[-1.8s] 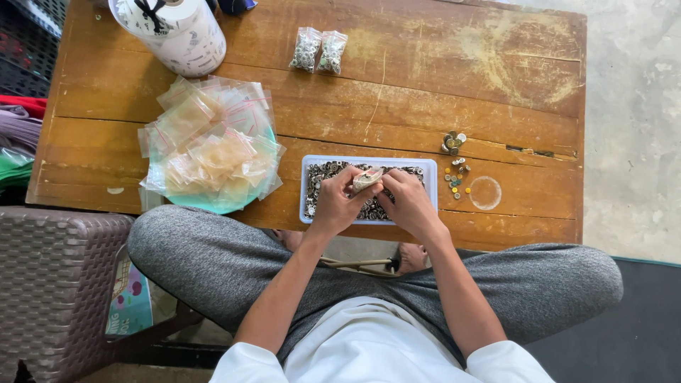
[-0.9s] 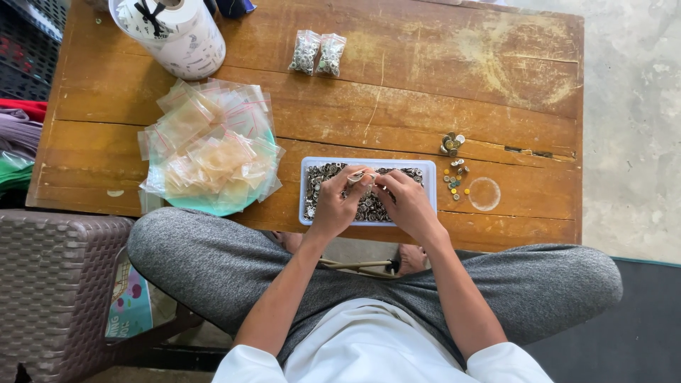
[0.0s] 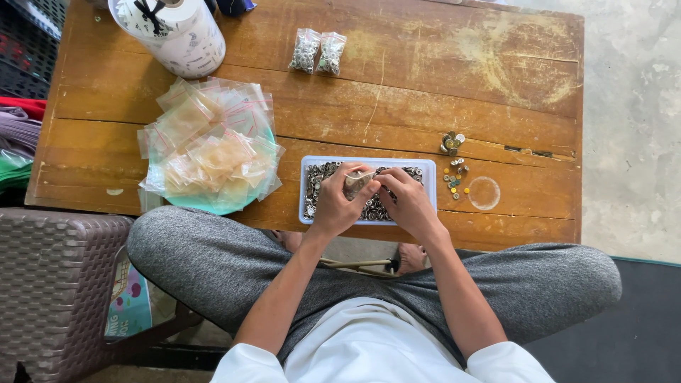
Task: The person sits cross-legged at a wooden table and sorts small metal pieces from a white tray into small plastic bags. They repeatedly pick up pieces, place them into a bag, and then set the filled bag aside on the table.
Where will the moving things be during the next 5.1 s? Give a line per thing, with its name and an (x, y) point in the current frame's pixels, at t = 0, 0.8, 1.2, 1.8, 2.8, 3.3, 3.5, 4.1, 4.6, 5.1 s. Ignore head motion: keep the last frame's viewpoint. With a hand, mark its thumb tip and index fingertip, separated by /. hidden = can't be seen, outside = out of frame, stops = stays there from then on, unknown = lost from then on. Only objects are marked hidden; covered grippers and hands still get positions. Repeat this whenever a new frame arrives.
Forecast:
small plastic bag of metal pieces: (359, 182) (364, 188) (367, 193) (368, 189) (368, 183) (367, 181) stops
left hand: (380, 181)/(370, 171) (384, 189)/(377, 187) (390, 198)/(380, 194) (387, 195)/(380, 186) (383, 187)/(384, 178) (381, 192)/(375, 174) (384, 192)/(374, 169) (383, 189)/(366, 163) (381, 186)/(371, 172) (379, 181)/(373, 174)
right hand: (379, 189)/(370, 183) (388, 181)/(388, 174) (378, 185)/(378, 178) (378, 187)/(374, 184) (395, 174)/(390, 165) (385, 181)/(384, 170) (384, 185)/(383, 171) (381, 187)/(380, 175) stops

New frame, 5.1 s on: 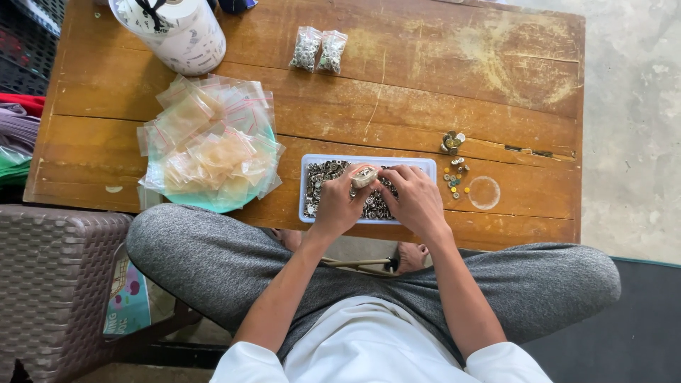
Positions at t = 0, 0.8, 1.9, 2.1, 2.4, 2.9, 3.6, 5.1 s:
small plastic bag of metal pieces: (364, 178) (367, 180) (363, 183) (367, 187) (372, 189) (372, 189) (373, 184) (362, 180)
left hand: (381, 180)/(374, 173) (383, 182)/(379, 181) (384, 186)/(375, 178) (390, 192)/(382, 182) (394, 198)/(385, 189) (394, 199)/(382, 189) (392, 189)/(390, 180) (383, 180)/(372, 179)
right hand: (381, 188)/(380, 175) (389, 189)/(386, 186) (389, 178)/(383, 177) (401, 169)/(396, 165) (391, 175)/(383, 174) (391, 179)/(382, 175) (384, 188)/(379, 179) (380, 196)/(379, 192)

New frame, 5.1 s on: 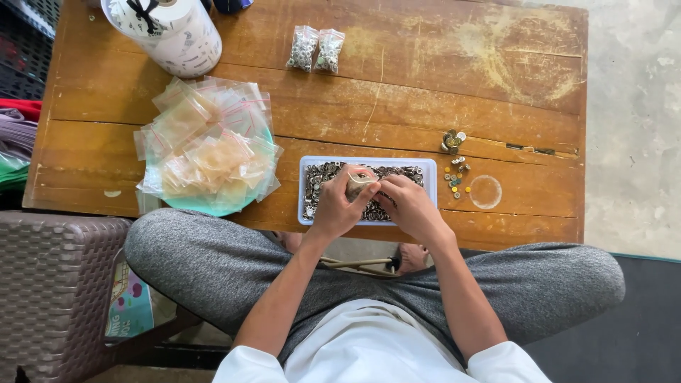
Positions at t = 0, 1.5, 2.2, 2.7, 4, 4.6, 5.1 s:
small plastic bag of metal pieces: (360, 183) (371, 191) (372, 181) (375, 182) (380, 191) (376, 190) (372, 189)
left hand: (381, 183)/(370, 182) (393, 203)/(380, 193) (387, 189)/(385, 186) (389, 198)/(385, 179) (391, 209)/(379, 200) (387, 205)/(379, 198) (385, 203)/(377, 199)
right hand: (379, 198)/(378, 194) (385, 184)/(374, 178) (389, 185)/(381, 179) (391, 182)/(387, 179) (388, 183)/(386, 180) (385, 184)/(382, 184) (381, 180)/(377, 181)

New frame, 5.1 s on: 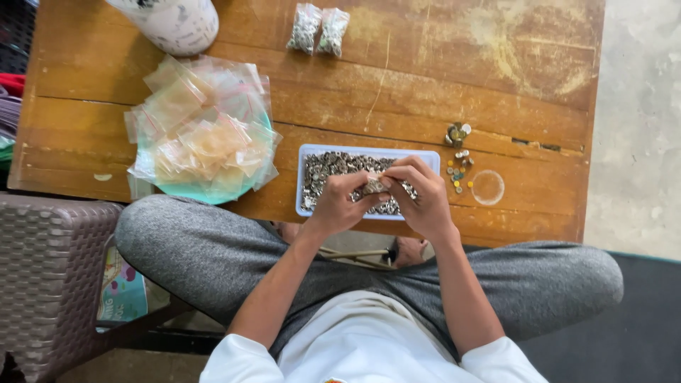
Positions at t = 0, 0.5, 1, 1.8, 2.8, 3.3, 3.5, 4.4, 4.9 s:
small plastic bag of metal pieces: (376, 184) (396, 107) (369, 26) (356, 29) (376, 39) stops
empty clear zip bag: hidden hidden hidden hidden (230, 135) (224, 135) (270, 147) (374, 167) (390, 182)
left hand: (387, 199)/(379, 193) (344, 157)/(342, 117) (333, 133)/(341, 116) (335, 136)/(342, 114) (253, 143)/(229, 114) (239, 130)/(231, 128) (288, 135)/(275, 126) (384, 165)/(386, 158) (405, 203)/(416, 160)
right hand: (384, 175)/(381, 176) (407, 100)/(404, 101) (372, 3)/(374, 5) (366, 5)/outside (412, 181)/(404, 162) (401, 191)/(391, 170) (399, 190)/(390, 172) (403, 182)/(392, 168) (395, 206)/(385, 175)

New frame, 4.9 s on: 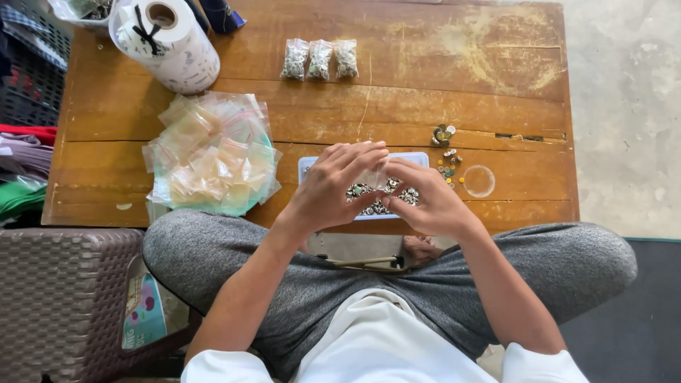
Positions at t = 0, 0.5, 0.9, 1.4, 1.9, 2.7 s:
empty clear zip bag: (371, 177) (362, 179) (360, 168) (359, 173) (364, 176) (363, 177)
left hand: (386, 194)/(390, 154) (378, 198)/(378, 161) (365, 186)/(364, 154) (370, 187)/(363, 162) (371, 189)/(372, 165) (369, 195)/(373, 153)
right hand: (379, 198)/(366, 171) (372, 201)/(364, 176) (379, 179)/(371, 170) (376, 181)/(363, 167) (378, 192)/(363, 176) (374, 193)/(358, 173)

